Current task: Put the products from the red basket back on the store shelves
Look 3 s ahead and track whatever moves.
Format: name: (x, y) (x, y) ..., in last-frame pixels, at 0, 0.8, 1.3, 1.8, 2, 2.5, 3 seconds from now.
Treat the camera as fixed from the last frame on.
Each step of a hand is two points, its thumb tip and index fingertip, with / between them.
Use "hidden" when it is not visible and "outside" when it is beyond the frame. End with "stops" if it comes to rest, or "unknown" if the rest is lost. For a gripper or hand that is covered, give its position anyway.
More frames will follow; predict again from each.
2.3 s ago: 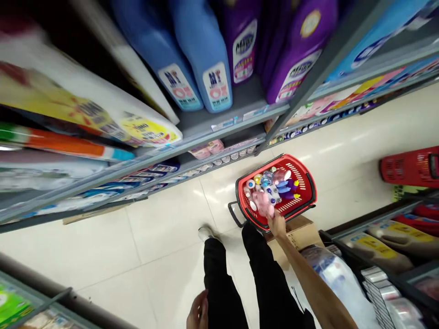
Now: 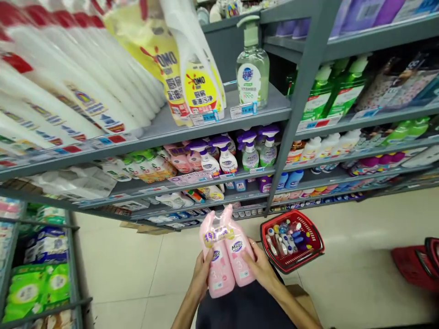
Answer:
pink cleaner bottle twin pack: (226, 254) (214, 284) (231, 225) (257, 225) (256, 219) (253, 211) (250, 203)
left hand: (213, 249)/(216, 247) (201, 279)/(208, 271) (217, 228)/(221, 211) (253, 227)/(251, 222) (252, 223)/(251, 217) (246, 214)/(246, 210) (246, 205)/(244, 200)
right hand: (242, 252)/(240, 239) (225, 288)/(228, 272) (247, 230)/(251, 216) (264, 226)/(263, 222) (261, 222)/(261, 218) (255, 216)/(257, 211) (254, 206)/(256, 200)

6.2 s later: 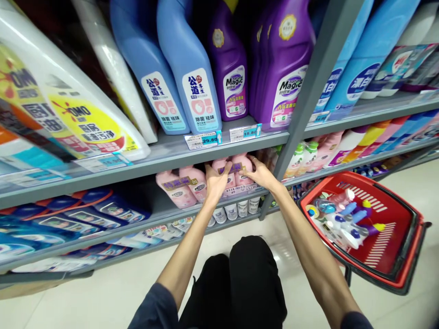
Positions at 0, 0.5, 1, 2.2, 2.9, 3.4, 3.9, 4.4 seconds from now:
right hand: (240, 172)/(244, 154) (246, 157)/(243, 153) (240, 156)/(238, 152) (253, 183)/(256, 168) (268, 204)/(265, 196) (263, 187)/(261, 186) (265, 188)/(262, 187) (247, 177)/(251, 163)

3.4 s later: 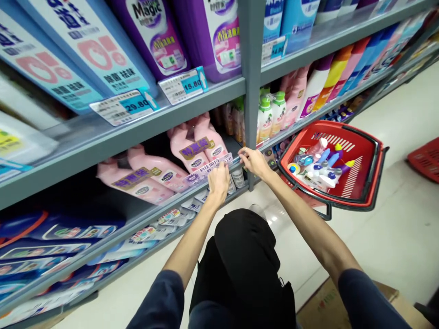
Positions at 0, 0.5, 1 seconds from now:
left hand: (227, 167)/(225, 165) (227, 166)/(225, 166) (196, 168)/(180, 162)
right hand: (239, 156)/(237, 156) (241, 157)/(238, 157) (215, 148)/(217, 132)

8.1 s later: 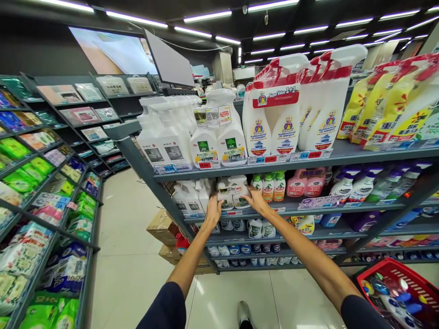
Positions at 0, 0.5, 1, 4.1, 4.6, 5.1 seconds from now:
white spray twin pack with green tree labels: hidden hidden hidden (421, 304) outside (403, 275)
left hand: (222, 199)/(221, 192) (219, 199)/(220, 190) (225, 200)/(221, 191) (381, 318)/(373, 326) outside (358, 276)/(331, 258)

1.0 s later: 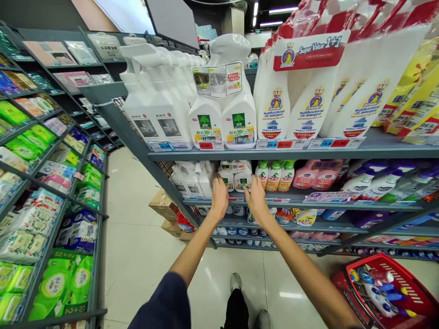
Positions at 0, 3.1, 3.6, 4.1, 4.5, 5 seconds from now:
white spray twin pack with green tree labels: hidden (407, 298) outside outside (302, 242) (238, 181)
left hand: (225, 186)/(222, 175) (366, 307)/(356, 312) outside (385, 301)/(347, 268) (276, 257)/(255, 232) (219, 188)/(219, 180)
right hand: (246, 187)/(249, 175) (411, 309)/(416, 313) outside outside (344, 252)/(323, 224) (252, 190)/(253, 182)

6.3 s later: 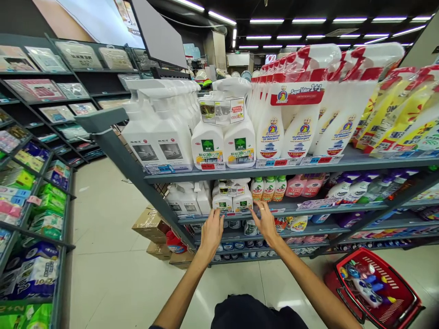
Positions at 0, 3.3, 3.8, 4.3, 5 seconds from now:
white bottle twin pack with blue caps: (367, 292) (369, 291) outside outside outside
left hand: (223, 213)/(221, 206) (369, 293)/(369, 296) (436, 306)/outside outside outside

